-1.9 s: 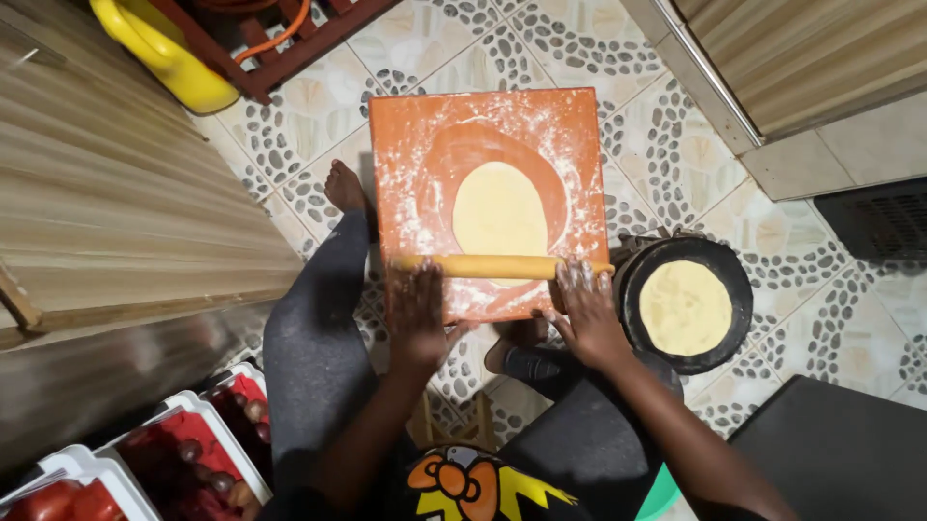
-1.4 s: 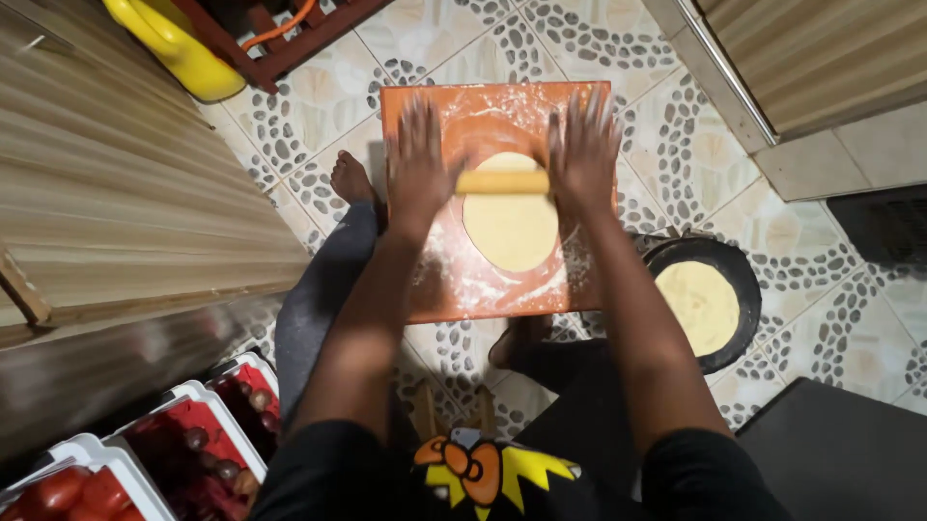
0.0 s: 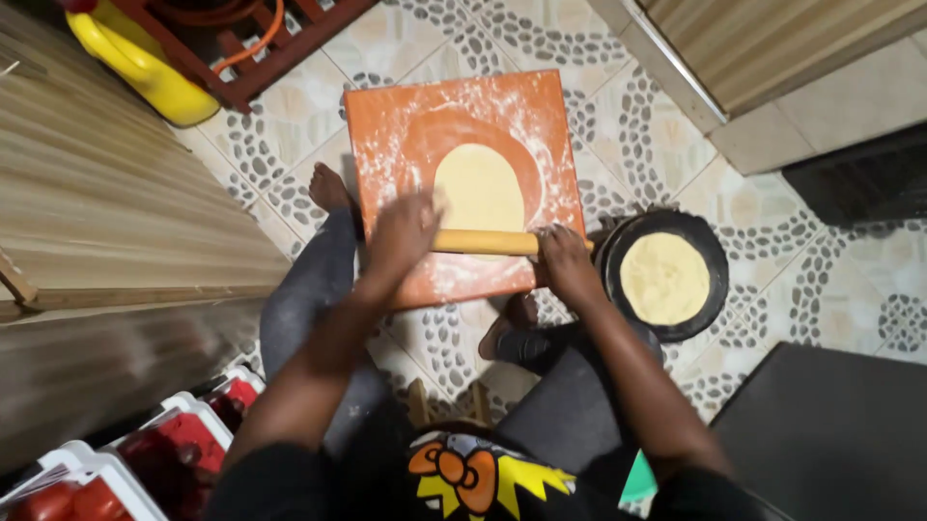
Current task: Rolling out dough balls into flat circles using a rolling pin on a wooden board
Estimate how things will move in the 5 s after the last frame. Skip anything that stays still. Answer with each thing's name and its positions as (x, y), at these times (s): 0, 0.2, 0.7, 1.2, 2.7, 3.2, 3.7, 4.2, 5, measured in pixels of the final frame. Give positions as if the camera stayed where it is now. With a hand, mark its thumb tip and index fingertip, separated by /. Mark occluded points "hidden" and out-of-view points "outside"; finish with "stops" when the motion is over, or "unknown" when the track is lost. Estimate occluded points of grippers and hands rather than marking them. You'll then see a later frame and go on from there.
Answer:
wooden rolling pin: (487, 242) (524, 201) (540, 130) (493, 93) (588, 114) (586, 112) (524, 128) (452, 229) (458, 212)
raw dough circle: (479, 195) (479, 195) (484, 203) (469, 177) (465, 194) (458, 201) (458, 198) (455, 196) (455, 182)
left hand: (442, 214)/(427, 203) (444, 123)/(447, 121) (492, 178)/(492, 158) (466, 147)/(466, 137) (477, 203)/(445, 164) (470, 213)/(437, 179) (502, 239)/(478, 210) (424, 242)/(394, 199) (434, 244)/(406, 200)
right hand: (536, 260)/(540, 232) (577, 260)/(581, 243) (530, 218)/(551, 196) (504, 198)/(530, 163) (579, 225)/(596, 205) (574, 222)/(593, 206) (537, 215)/(553, 198) (487, 235)/(493, 193) (504, 236)/(518, 196)

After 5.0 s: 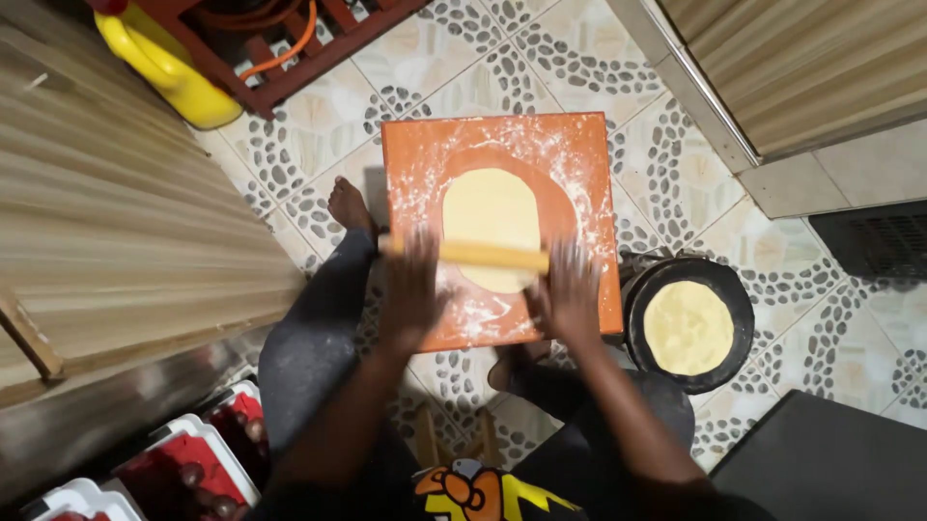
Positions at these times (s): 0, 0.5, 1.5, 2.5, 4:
wooden rolling pin: (490, 256) (491, 225) (489, 265) (555, 157) (603, 171)
left hand: (462, 289)/(438, 243) (473, 237)/(444, 180) (457, 314)/(436, 261) (520, 193)/(514, 177) (512, 233)/(494, 195)
right hand: (534, 282)/(553, 243) (536, 226)/(552, 188) (516, 307)/(542, 269) (538, 237)/(562, 216) (585, 272)/(612, 243)

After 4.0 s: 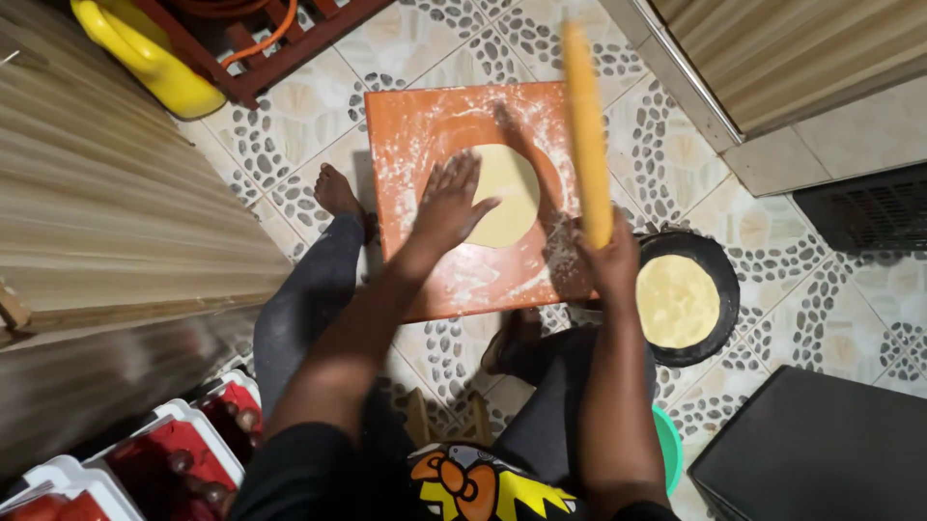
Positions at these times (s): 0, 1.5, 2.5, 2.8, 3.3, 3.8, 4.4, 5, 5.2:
wooden rolling pin: (587, 137) (479, 203) (489, 144) (495, 217) (502, 173) (470, 162) (454, 173) (425, 208) (459, 202)
left hand: (498, 202)/(480, 165) (460, 196)/(426, 152) (461, 79)/(413, 38) (471, 264)/(448, 204) (478, 139)/(457, 89) (427, 158)/(433, 116) (441, 146)/(447, 115) (381, 213)/(390, 179) (423, 199)/(431, 158)
right hand: (573, 240)/(598, 210) (516, 186)/(520, 150) (550, 77)/(574, 51) (535, 246)/(551, 199) (553, 204)/(566, 174) (475, 238)/(518, 201) (493, 214)/(529, 192) (473, 258)/(491, 234) (501, 256)/(521, 234)

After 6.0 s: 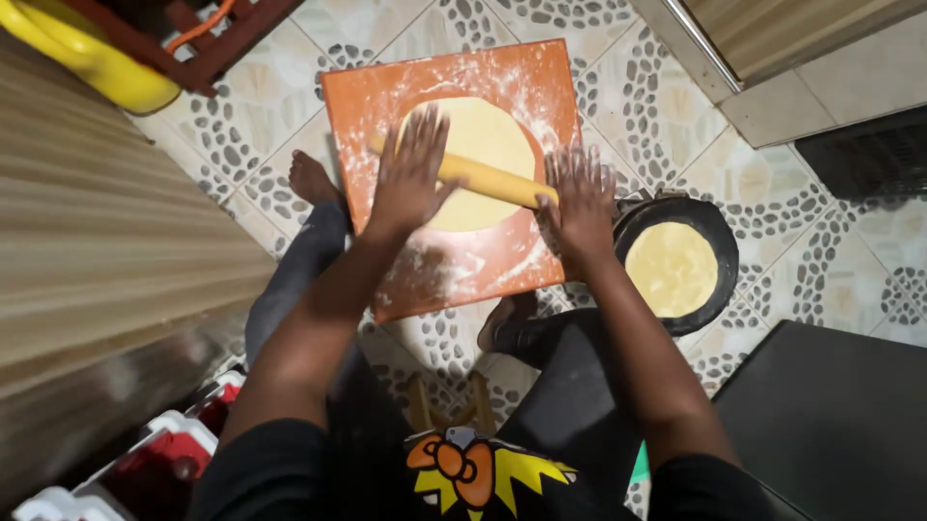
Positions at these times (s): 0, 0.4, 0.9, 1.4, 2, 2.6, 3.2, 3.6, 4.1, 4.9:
wooden rolling pin: (478, 177) (477, 228) (446, 150) (462, 163) (473, 209) (430, 122) (415, 212) (442, 203) (451, 238) (419, 242)
left hand: (470, 181)/(448, 122) (466, 287)/(438, 233) (413, 144)/(366, 100) (449, 179)/(411, 126) (454, 256)/(422, 208) (372, 59)/(325, 10) (387, 250)/(356, 192) (403, 212)/(371, 162) (408, 251)/(389, 215) (369, 287)/(341, 258)
right hand: (540, 195)/(558, 154) (527, 244)/(539, 212) (488, 93)/(495, 52) (506, 146)/(513, 104) (525, 215)/(524, 182) (481, 44)/(500, 5) (472, 235)/(488, 204) (485, 236)/(510, 194) (642, 251)/(650, 241) (709, 284)/(713, 277)

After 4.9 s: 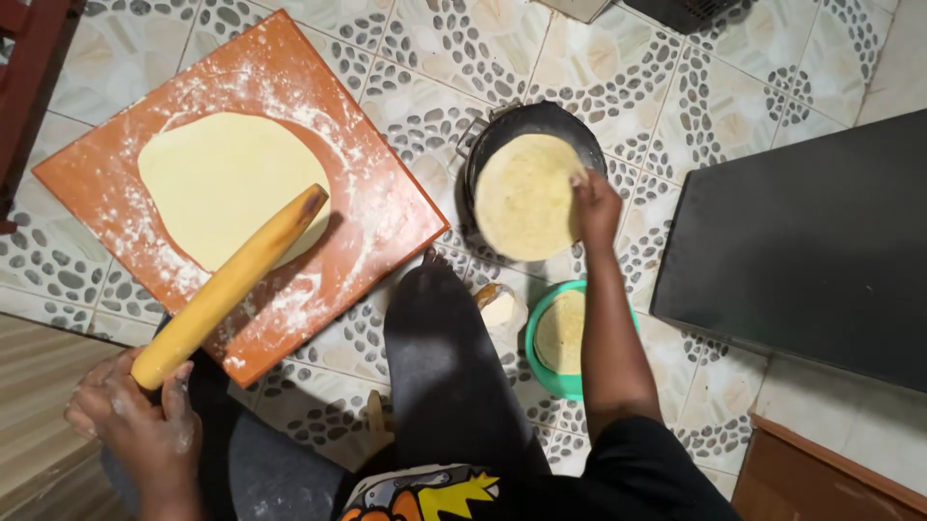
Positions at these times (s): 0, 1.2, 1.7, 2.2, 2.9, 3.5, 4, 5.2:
wooden rolling pin: (226, 292) (212, 290) (217, 304) (205, 343) (304, 314) (299, 286) (289, 305) (208, 224)
cooked flatbread: (530, 197) (563, 190) (555, 194) (526, 189) stops
left hand: (178, 369)/(136, 353) (169, 365)/(120, 359) (163, 379)/(117, 373) (141, 450)/(88, 435) (217, 507)/(127, 512) outside outside (273, 318)/(236, 297)
right hand: (574, 182)/(577, 173) (525, 194)/(543, 167) (517, 189)/(535, 161) (583, 187)/(599, 192) (325, 344)/(284, 314) (318, 293)/(319, 246) (298, 305)/(293, 269) (300, 279)/(287, 264)

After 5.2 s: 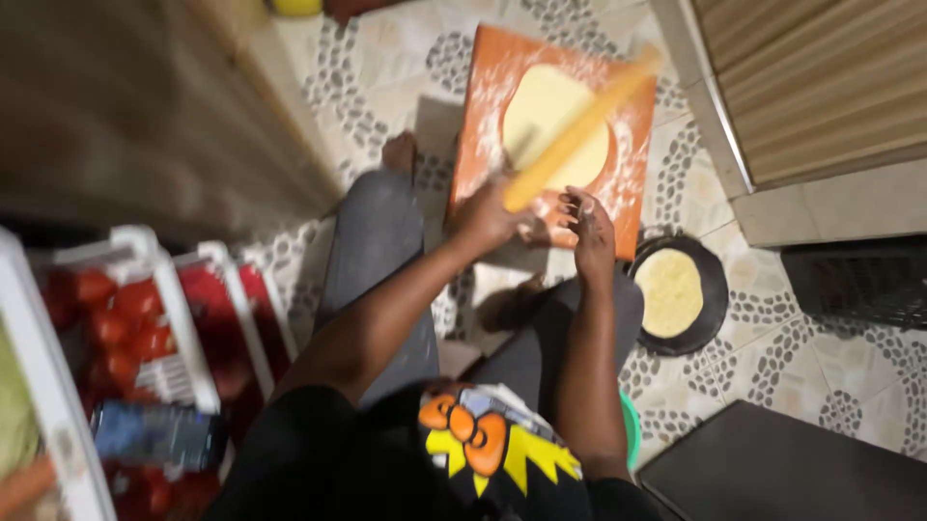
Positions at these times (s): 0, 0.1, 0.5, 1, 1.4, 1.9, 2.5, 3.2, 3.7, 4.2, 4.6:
wooden rolling pin: (577, 133) (533, 77) (441, 48) (459, 56) (465, 70) (465, 78) (471, 83) (460, 77) (459, 80) (458, 103) (488, 126)
cooked flatbread: (668, 292) (668, 292) (668, 292) (668, 292) (668, 292) (668, 292) (668, 292) (668, 292) (648, 288) (618, 421) (607, 444)
left hand: (535, 210)/(522, 181) (515, 159)/(492, 132) (468, 99)/(454, 103) (475, 105)/(462, 108) (479, 116)/(458, 110) (477, 130)/(458, 121) (480, 127)/(463, 121) (469, 126)/(459, 122) (466, 127)/(457, 123) (469, 136)/(457, 131) (496, 161)/(487, 152)
right hand: (591, 203)/(573, 192) (583, 175)/(575, 157) (507, 117)/(537, 96) (514, 96)/(542, 74) (505, 130)/(538, 100) (548, 139)/(586, 115) (558, 131)/(586, 108) (681, 197)/(694, 184) (611, 314)/(624, 286) (636, 423)/(641, 416) (577, 451)/(590, 442)

